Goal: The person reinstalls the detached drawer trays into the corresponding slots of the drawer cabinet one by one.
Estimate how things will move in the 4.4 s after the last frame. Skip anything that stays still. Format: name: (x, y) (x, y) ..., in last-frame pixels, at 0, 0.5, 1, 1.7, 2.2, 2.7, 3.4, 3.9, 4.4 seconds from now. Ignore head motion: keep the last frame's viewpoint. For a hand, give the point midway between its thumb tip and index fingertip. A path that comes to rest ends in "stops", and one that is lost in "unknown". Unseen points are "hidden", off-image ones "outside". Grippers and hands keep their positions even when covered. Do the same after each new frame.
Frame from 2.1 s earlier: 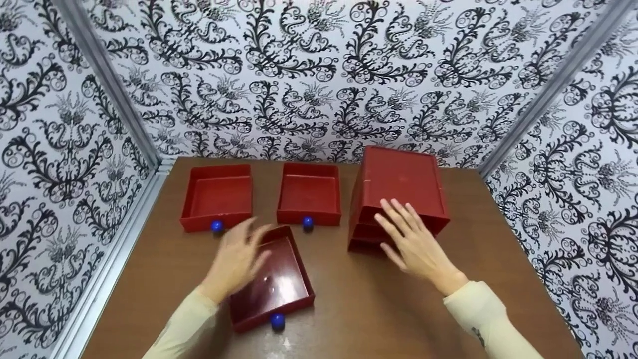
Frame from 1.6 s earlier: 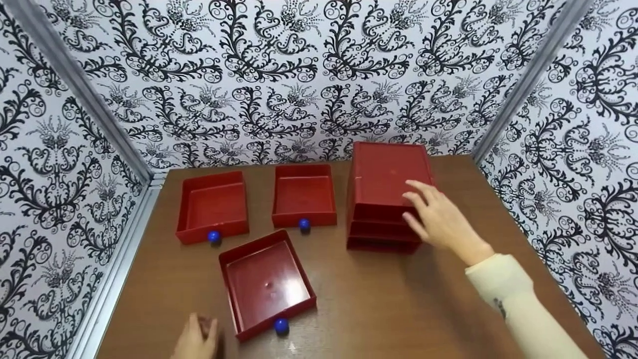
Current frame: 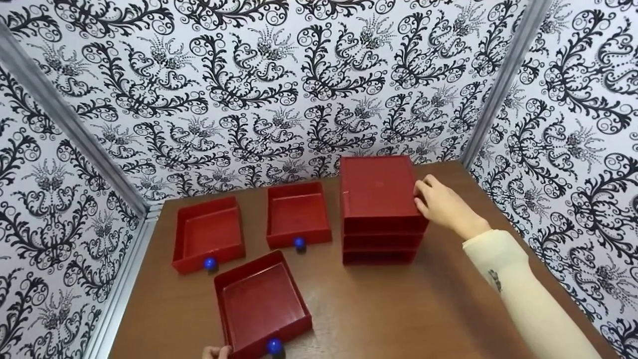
red drawer tray with blue knob: hidden hidden hidden (318, 319) (332, 322) (342, 322) (358, 317) (364, 314) (368, 309)

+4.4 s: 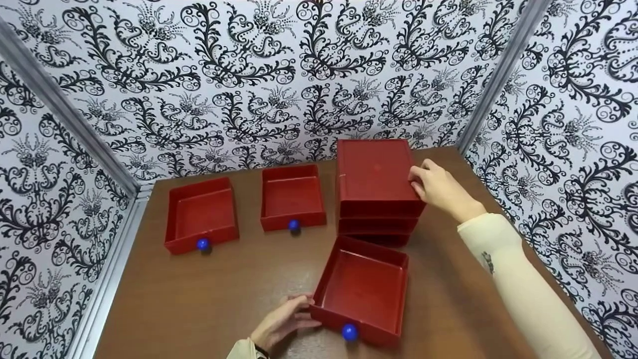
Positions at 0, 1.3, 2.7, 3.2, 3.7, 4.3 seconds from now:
red drawer tray with blue knob: (362, 290) (376, 276) (379, 263) (380, 261) stops
left hand: (316, 301) (336, 291) (343, 278) (345, 273) stops

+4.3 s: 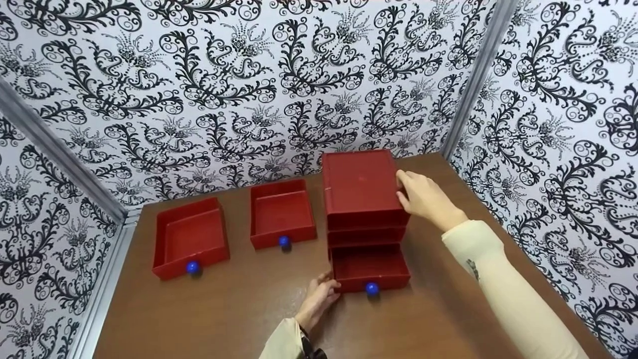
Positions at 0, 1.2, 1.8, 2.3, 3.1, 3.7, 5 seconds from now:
red drawer tray with blue knob: (369, 269) (366, 262) (364, 256) (363, 252) stops
left hand: (337, 282) (336, 268) (333, 261) (333, 257) (333, 255) (323, 260) (155, 262)

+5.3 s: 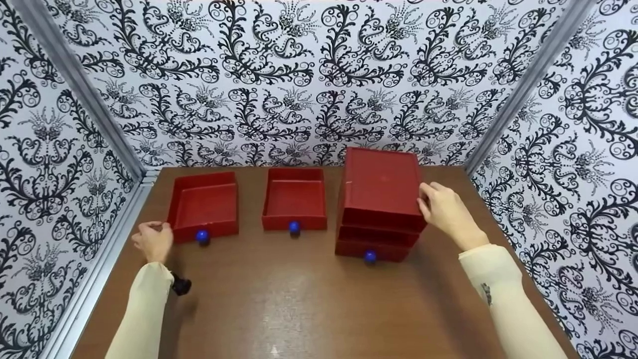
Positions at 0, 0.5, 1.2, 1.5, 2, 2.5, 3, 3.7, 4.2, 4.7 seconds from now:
red drawer tray with blue knob: (203, 206) (203, 206) (203, 206) (204, 206) (204, 206) (204, 207) (202, 206) (202, 204) (213, 189) (238, 212)
left hand: (164, 228) (158, 235) (167, 230) (166, 231) (165, 233) (168, 232) (169, 228) (170, 227) (172, 220) (189, 236)

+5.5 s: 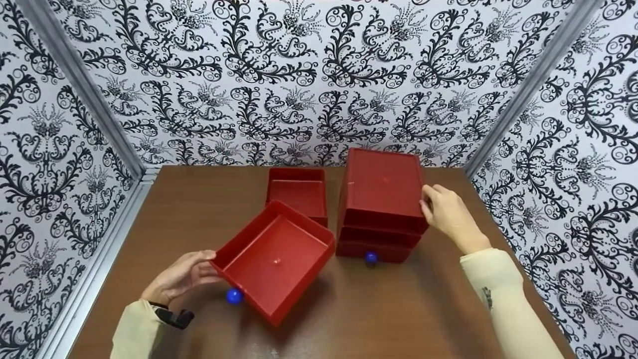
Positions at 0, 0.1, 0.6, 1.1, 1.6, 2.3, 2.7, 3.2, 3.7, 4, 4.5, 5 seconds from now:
red drawer tray with blue knob: (274, 261) (279, 266) (300, 283) (317, 292) (330, 294) (337, 290) (340, 290) (346, 289) (352, 287) (357, 287) (365, 284) (372, 278)
left hand: (219, 260) (223, 261) (243, 266) (262, 269) (276, 270) (284, 269) (286, 271) (290, 274) (298, 279) (305, 279) (315, 282) (326, 285)

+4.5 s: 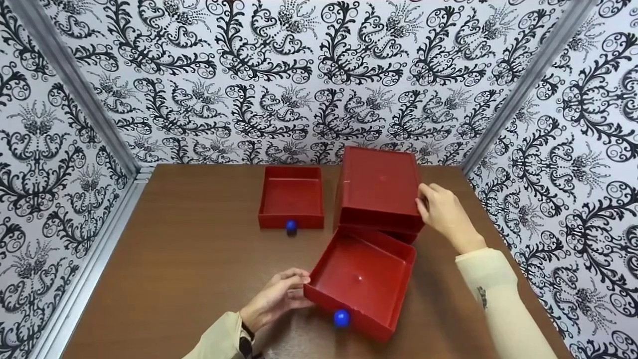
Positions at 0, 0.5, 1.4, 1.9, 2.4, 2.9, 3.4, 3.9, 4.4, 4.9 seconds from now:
red drawer tray with blue knob: (361, 282) (368, 277) (374, 272) (377, 268) (378, 263) (379, 259) (379, 256) (378, 255) (378, 252) (377, 248)
left hand: (311, 281) (322, 284) (331, 287) (336, 284) (340, 277) (340, 271) (341, 267) (341, 262) (341, 253) (340, 246)

